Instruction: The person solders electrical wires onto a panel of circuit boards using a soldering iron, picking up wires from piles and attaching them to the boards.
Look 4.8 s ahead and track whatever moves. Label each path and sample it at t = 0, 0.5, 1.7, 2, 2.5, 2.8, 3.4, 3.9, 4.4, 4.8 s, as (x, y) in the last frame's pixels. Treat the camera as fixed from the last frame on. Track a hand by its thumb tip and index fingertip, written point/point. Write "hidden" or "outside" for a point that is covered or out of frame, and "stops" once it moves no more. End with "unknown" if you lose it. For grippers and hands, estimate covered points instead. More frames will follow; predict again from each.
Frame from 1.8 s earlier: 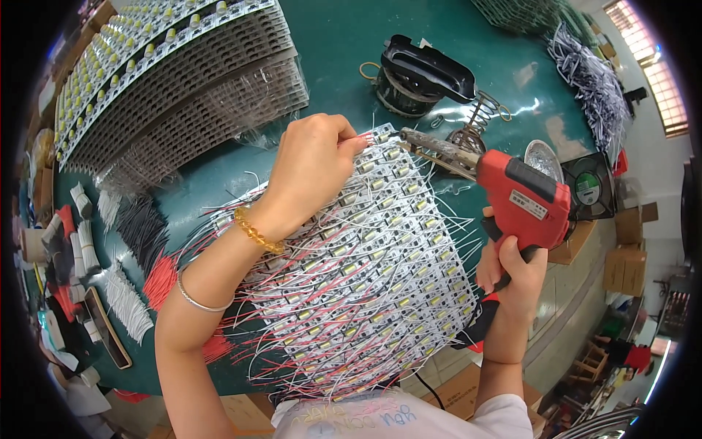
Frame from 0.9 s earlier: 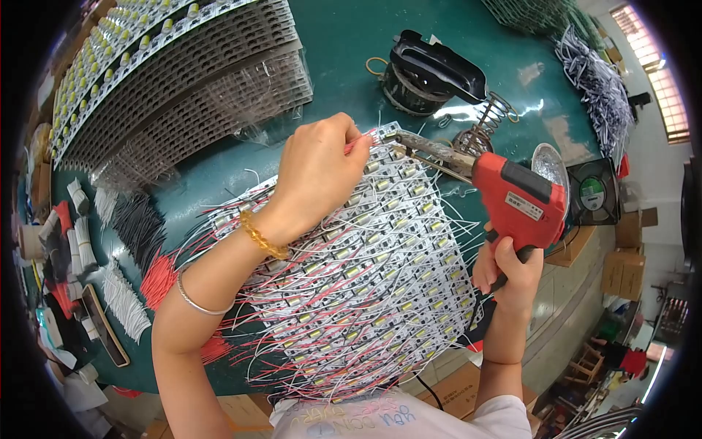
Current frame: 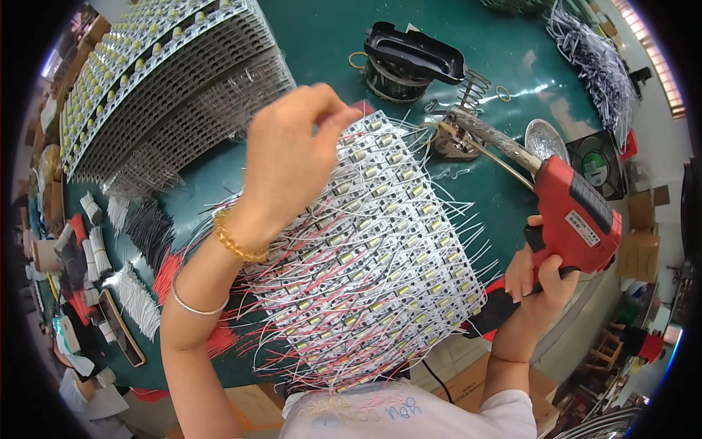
red soldering gun: (563, 206) (514, 199) (505, 198) (502, 203) (502, 200) (504, 202) (600, 267) (575, 252) (517, 219) (515, 221)
small bunch of red wires: (358, 109) (353, 150) (358, 153) (360, 153) (358, 152) (358, 152) (346, 156) (369, 152) (363, 168) (364, 168)
left hand: (351, 113)/(336, 123) (362, 145)/(350, 149) (368, 153)/(355, 158) (367, 152)/(356, 157) (365, 151)/(353, 153) (364, 150)/(351, 152) (361, 151)/(348, 157) (368, 154)/(359, 160) (375, 167)/(360, 169) (374, 166)/(358, 168)
right hand: (556, 250)/(528, 213) (513, 238)/(490, 211) (492, 245)/(489, 223) (485, 249)/(487, 223) (486, 247)/(488, 219) (486, 249)/(489, 219) (571, 276)/(575, 254) (556, 297)/(555, 248) (520, 262)/(498, 237) (498, 266)/(498, 238)

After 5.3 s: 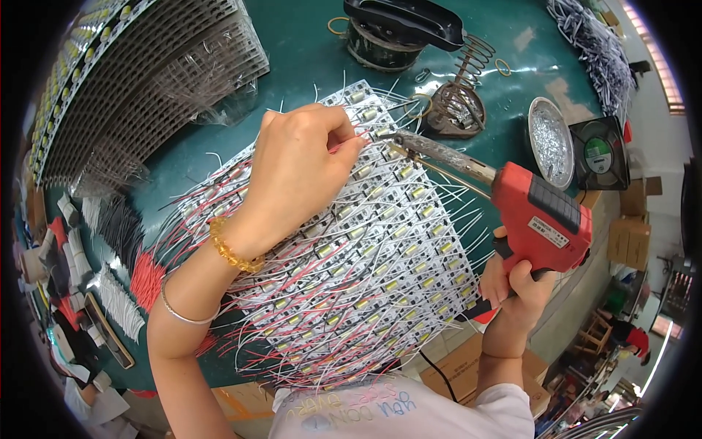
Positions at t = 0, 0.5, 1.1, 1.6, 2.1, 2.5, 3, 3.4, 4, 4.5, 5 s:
red soldering gun: (529, 210) (518, 206) (543, 226) (527, 235) (517, 236) (527, 239) (553, 266) (528, 260) (529, 261) (516, 264) (532, 269)
small bunch of red wires: (349, 143) (346, 144) (345, 143) (361, 165) (372, 160) (372, 160) (397, 178) (385, 177) stops
left hand: (357, 143)/(339, 144) (358, 142)/(340, 144) (359, 145)/(341, 144) (367, 164)/(353, 163) (368, 163)/(356, 159) (370, 162)/(357, 165) (387, 179)/(374, 181) (385, 182)/(373, 187) stops
right hand: (528, 259)/(500, 224) (502, 257)/(497, 227) (541, 278)/(512, 228) (529, 285)/(501, 244) (502, 285)/(496, 245) (524, 291)/(500, 242) (543, 317)/(519, 262) (525, 314)/(501, 266) (527, 313)/(502, 268) (487, 317)/(495, 270) (514, 320)/(504, 279)

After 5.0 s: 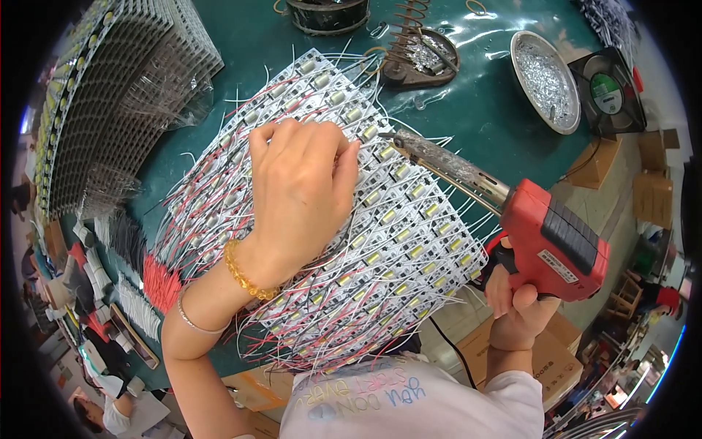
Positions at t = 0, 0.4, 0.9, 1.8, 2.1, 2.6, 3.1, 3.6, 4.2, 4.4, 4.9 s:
red soldering gun: (543, 230) (562, 241) (566, 242) (524, 244) (550, 248) (563, 258) (561, 266) (532, 260) (546, 268) (552, 258) (581, 224)
small bunch of red wires: (355, 143) (369, 146) (368, 163) (349, 176) (352, 176) (374, 152) (381, 186) (387, 184) hidden hidden hidden
left hand: (350, 151)/(340, 158) (363, 156)/(350, 158) (373, 170)/(362, 171) (364, 164)/(349, 167) (366, 163)/(351, 166) (365, 162)/(357, 167) (379, 193)/(376, 194) (378, 189)/(376, 187) (381, 187)/(378, 185) (374, 190)/(371, 187) (156, 274)/(148, 270)
right hand: (522, 295)/(513, 243) (552, 303)/(521, 240) (557, 301)/(525, 239) (501, 311)/(502, 254) (531, 313)/(525, 252) (552, 314)/(526, 253) (549, 324)/(521, 263) (511, 322)/(510, 274) (523, 327)/(515, 269) (539, 321)/(521, 253) (577, 264)/(556, 218)

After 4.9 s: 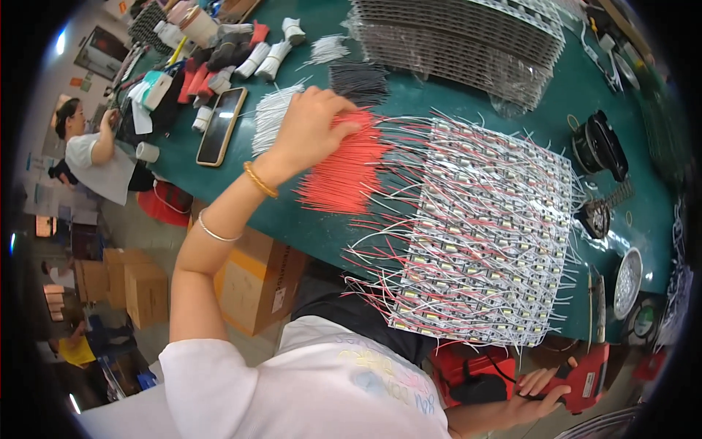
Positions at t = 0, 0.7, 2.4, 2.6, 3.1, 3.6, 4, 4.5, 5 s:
red soldering gun: (588, 368) (576, 380) (559, 387) (558, 391) (566, 389) (568, 389) (561, 398) (554, 381) (551, 384)
small bunch of red wires: (353, 119) (395, 92) (546, 255) (541, 265) (552, 275) (550, 274) (534, 267) stops
left hand: (361, 126)/(360, 117) (379, 93)/(376, 89) (540, 259)/(532, 251) (541, 269)/(533, 260) (544, 275)/(544, 270) (545, 275)/(545, 270) (535, 267)/(534, 263) (531, 271)/(531, 266) (530, 272)/(531, 266)
right hand: (571, 388)/(576, 358) (561, 397)/(567, 367) (534, 404)/(544, 369) (537, 406)/(542, 370) (546, 408)/(548, 370) (546, 407)/(550, 370) (542, 422)/(547, 380) (539, 406)/(529, 376) (535, 407)/(527, 379)

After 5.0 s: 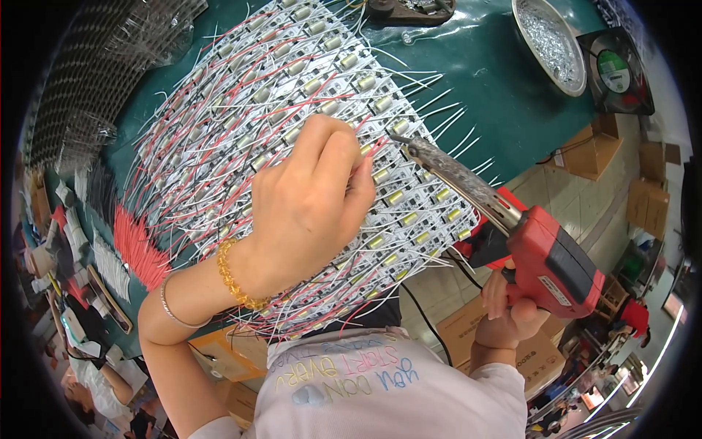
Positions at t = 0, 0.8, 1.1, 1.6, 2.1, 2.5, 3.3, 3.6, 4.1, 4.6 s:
red soldering gun: (542, 251) (550, 257) (566, 276) (538, 274) (529, 279) (539, 281) (558, 302) (531, 291) (536, 309) (528, 297)
small bunch of red wires: (369, 151) (369, 154) (348, 172) (385, 168) (384, 168) (386, 170) (414, 183) (411, 183) (417, 184) (411, 178)
left hand: (364, 163)/(351, 162) (356, 161)/(343, 162) (327, 175)/(320, 177) (374, 179)/(362, 186) (371, 179)/(360, 185) (372, 181)/(361, 187) (407, 191)/(394, 193) (402, 191)/(392, 195) (407, 192)/(395, 194) (402, 188)/(389, 190)
right hand: (532, 312)/(506, 254) (536, 314)/(513, 241) (546, 329)/(526, 257) (503, 325)/(512, 283) (515, 308)/(499, 289) (523, 326)/(509, 275) (540, 351)/(524, 281) (514, 343)/(502, 286) (490, 340)/(491, 319) (507, 349)/(496, 304)

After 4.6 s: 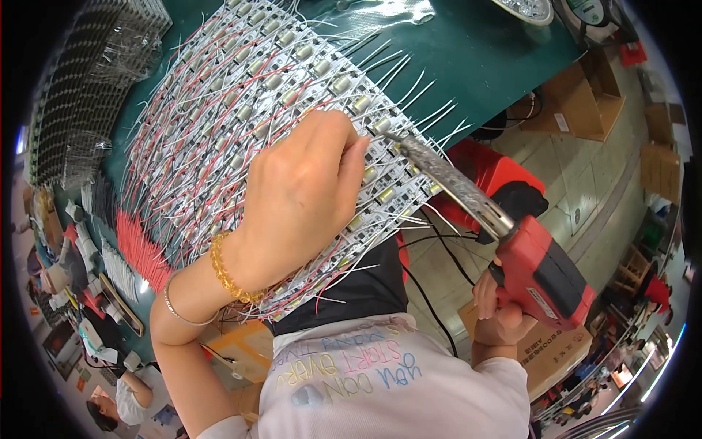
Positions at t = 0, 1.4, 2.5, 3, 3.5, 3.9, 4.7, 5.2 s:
red soldering gun: (532, 261) (636, 207) (546, 276) (538, 279) (551, 276) (565, 279) (540, 287) (548, 293)
small bunch of red wires: (366, 137) (283, 141) (385, 163) (383, 162) (383, 164) (332, 186) hidden hidden
left hand: (360, 149)/(344, 152) (279, 147)/(271, 149) (372, 173)/(365, 173) (367, 172)/(363, 170) (369, 170)/(365, 170) (304, 188)/(306, 191) (390, 195)/(384, 198) (390, 197)/(383, 201)
right hand: (512, 323)/(498, 274) (608, 245)/(606, 178) (532, 325)/(512, 258) (496, 317)/(506, 278) (545, 312)/(521, 259) (538, 334)/(528, 253) (524, 341)/(509, 280) (540, 326)/(518, 278)

